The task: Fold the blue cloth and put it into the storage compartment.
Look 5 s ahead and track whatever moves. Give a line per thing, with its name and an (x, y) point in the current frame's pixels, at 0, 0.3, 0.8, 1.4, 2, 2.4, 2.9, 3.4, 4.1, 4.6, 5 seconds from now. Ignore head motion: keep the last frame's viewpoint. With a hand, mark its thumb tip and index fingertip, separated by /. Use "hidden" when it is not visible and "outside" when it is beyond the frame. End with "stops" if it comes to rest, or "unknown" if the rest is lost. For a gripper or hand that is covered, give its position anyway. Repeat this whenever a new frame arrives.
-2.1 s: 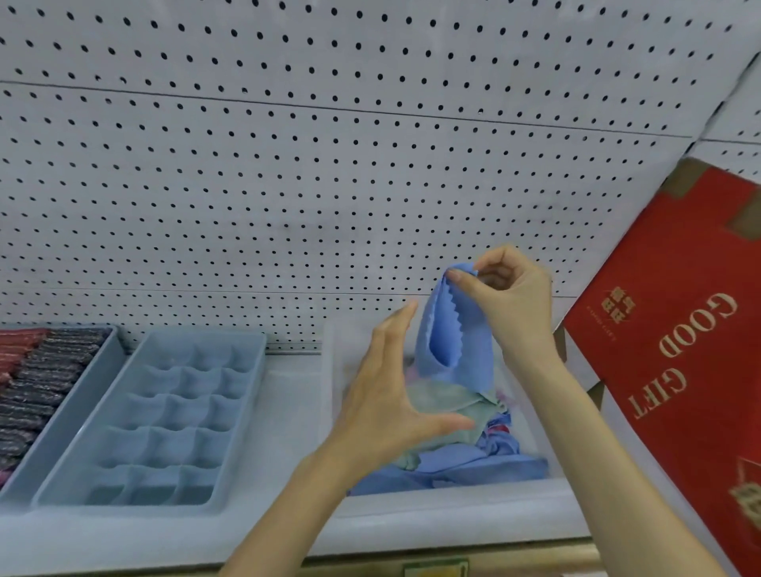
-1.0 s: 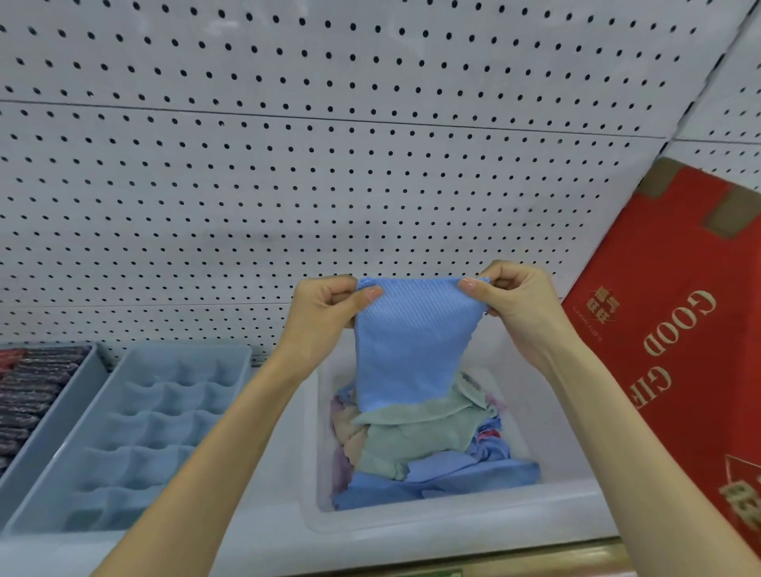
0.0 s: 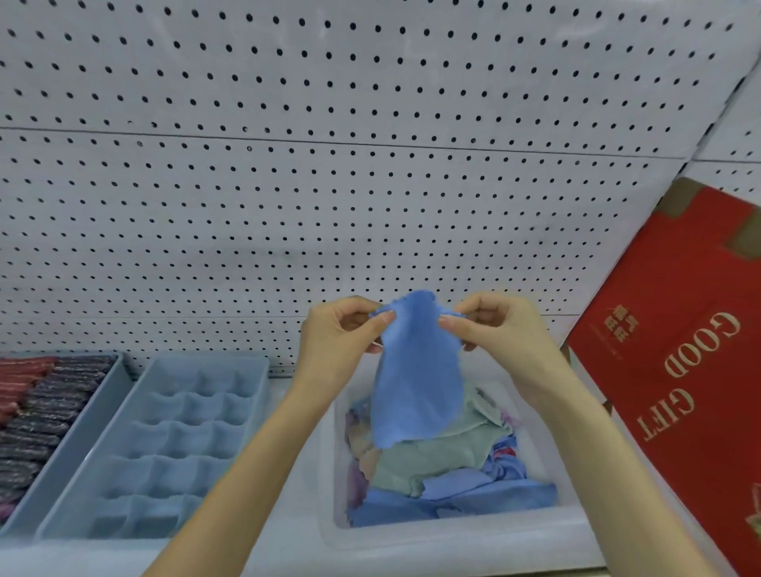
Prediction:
blue textured cloth: (417, 369) (408, 394) (409, 389) (406, 393) (421, 411) (416, 376) (417, 409) (400, 429) (397, 420) (409, 353) (410, 372)
left hand: (385, 316)/(390, 318) (401, 328)/(408, 320) (386, 323)/(406, 325) (386, 333)/(371, 302) (442, 401)/(478, 378) (449, 411)/(453, 380) (436, 407)/(448, 401) (407, 388)/(421, 380) (392, 375)/(396, 363) (365, 345)/(385, 349) (393, 327)/(398, 323)
right hand: (440, 320)/(449, 324) (416, 327)/(416, 315) (419, 331)/(410, 319) (424, 326)/(419, 325) (440, 280)/(430, 292) (448, 283)/(429, 284) (443, 288)/(441, 292) (427, 370)/(416, 395) (407, 377)/(393, 379) (433, 347)/(420, 362) (414, 345)/(425, 341)

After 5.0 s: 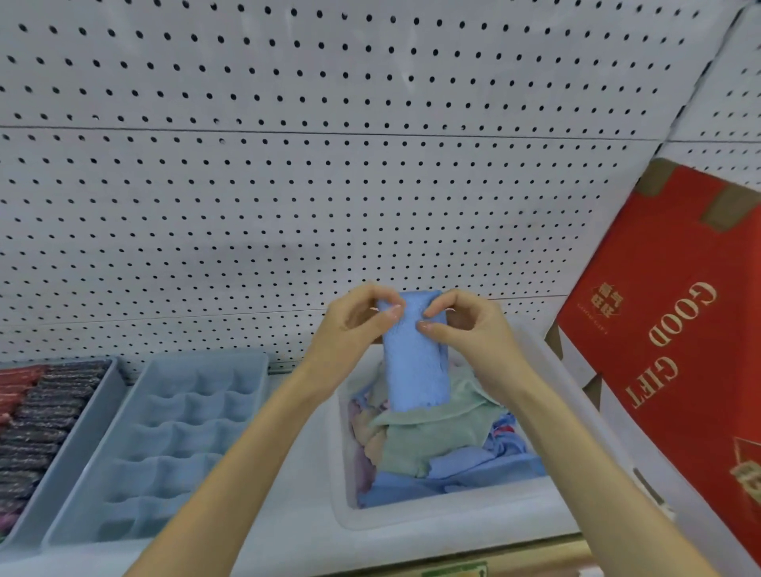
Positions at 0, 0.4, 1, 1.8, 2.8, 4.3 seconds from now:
blue textured cloth: (416, 351) (409, 340) (394, 347) (392, 339) (401, 392) (394, 406)
left hand: (398, 309)/(402, 305) (403, 336)/(410, 329) (380, 361)/(393, 347) (375, 361)/(386, 354) (395, 402)/(392, 364) (367, 418)/(378, 403)
right hand: (418, 326)/(430, 320) (420, 324)/(415, 314) (407, 360)/(402, 345) (395, 370)/(395, 359) (407, 370)/(400, 365) (394, 410)/(382, 389)

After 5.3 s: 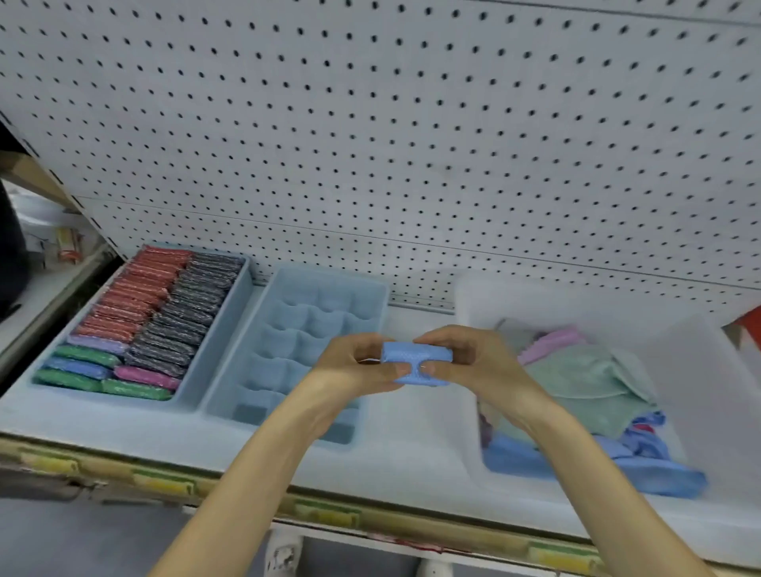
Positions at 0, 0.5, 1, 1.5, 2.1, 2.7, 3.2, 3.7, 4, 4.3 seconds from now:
blue textured cloth: (415, 362) (276, 318) (293, 290) (288, 287) (284, 294) stops
blue smooth cloth: (609, 449) (609, 449) (609, 449) (609, 449) (609, 449) (609, 449) (609, 449) (609, 449) (609, 449) (594, 458)
left hand: (411, 372)/(405, 356) (262, 318)/(259, 304) (269, 316)/(270, 303) (261, 318)/(266, 309) (262, 321)/(270, 316) (260, 319)/(266, 308) (261, 296)/(258, 277) (441, 373)/(445, 338) (513, 398)/(493, 354) (507, 406)/(470, 361)
right hand: (420, 367)/(416, 348) (280, 323)/(272, 313) (302, 289)/(301, 284) (297, 287)/(294, 282) (300, 288)/(289, 287) (292, 300)/(295, 306) (333, 301)/(325, 294) (537, 406)/(532, 387) (596, 426)/(594, 403) (576, 463)/(570, 455)

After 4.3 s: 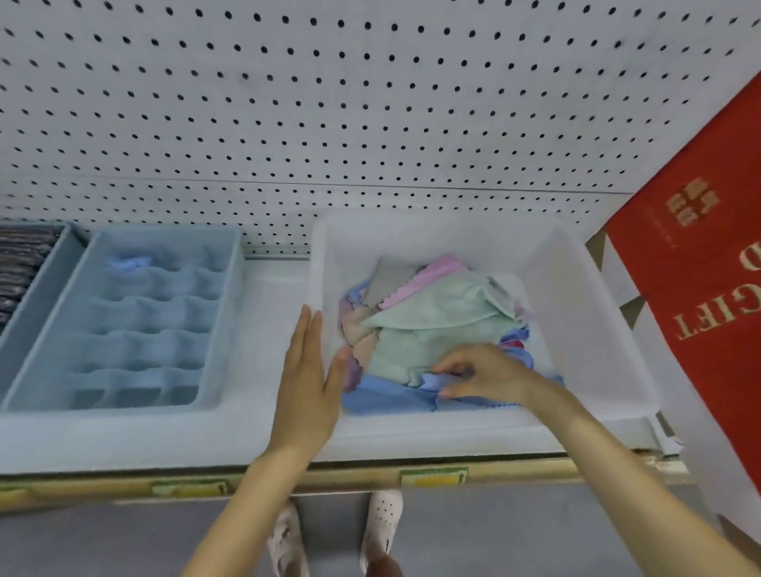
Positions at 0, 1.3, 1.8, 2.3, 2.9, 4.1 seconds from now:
blue smooth cloth: (442, 383) (470, 271) (443, 270) (484, 245) (461, 267) (422, 272)
left hand: (343, 348)/(314, 306) (337, 135)/(361, 166) (336, 148)/(311, 191) (460, 180)/(492, 157) (409, 191)/(415, 125) (402, 222)/(393, 214)
right hand: (440, 389)/(438, 383) (632, 229)/(559, 165) (561, 183)/(542, 185) (489, 171)/(485, 146) (492, 197)/(484, 162) (487, 212)/(476, 153)

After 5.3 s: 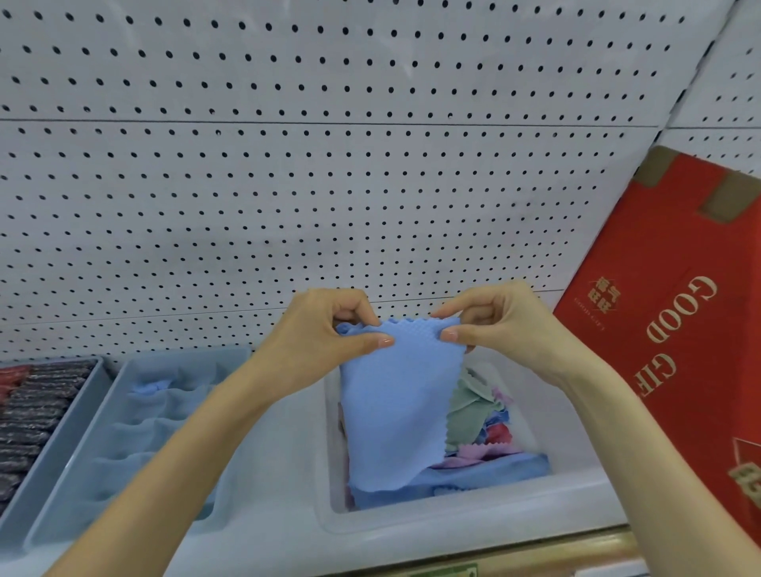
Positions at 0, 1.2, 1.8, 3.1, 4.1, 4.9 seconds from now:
blue smooth cloth: (400, 402) (422, 368) (410, 356) (388, 339) (441, 351) (423, 344)
left hand: (387, 340)/(374, 341) (404, 307)/(413, 300) (395, 294)/(412, 289) (353, 259)/(365, 275) (406, 392)/(418, 397) (380, 378)/(386, 370)
right hand: (440, 335)/(434, 320) (422, 298)/(431, 299) (413, 304)/(406, 288) (429, 285)/(414, 295) (419, 204)/(446, 223) (477, 239)/(480, 268)

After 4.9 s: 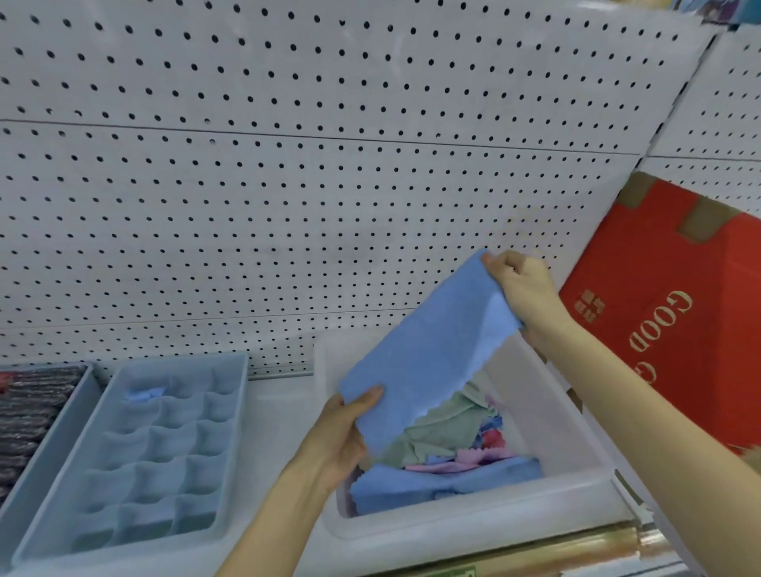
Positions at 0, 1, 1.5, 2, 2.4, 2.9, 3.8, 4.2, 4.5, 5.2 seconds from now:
blue smooth cloth: (430, 351) (382, 456) (385, 467) (389, 467) (389, 455) (386, 454) (388, 429) (402, 420) (397, 427) (393, 446)
left hand: (392, 384)/(393, 377) (311, 453)/(304, 453) (307, 469)/(299, 432) (311, 462)/(305, 483) (309, 448)/(288, 475) (309, 447)/(288, 477) (316, 440)/(318, 438) (297, 423)/(313, 426) (331, 425)/(312, 427) (322, 495)/(303, 486)
right hand: (482, 253)/(484, 280) (451, 419)/(477, 435) (446, 424)/(472, 440) (445, 429)/(458, 425) (450, 434)/(485, 448) (455, 432)/(472, 446) (470, 428)/(456, 423) (490, 406)/(475, 406) (457, 420)/(473, 424) (453, 390)/(454, 399)

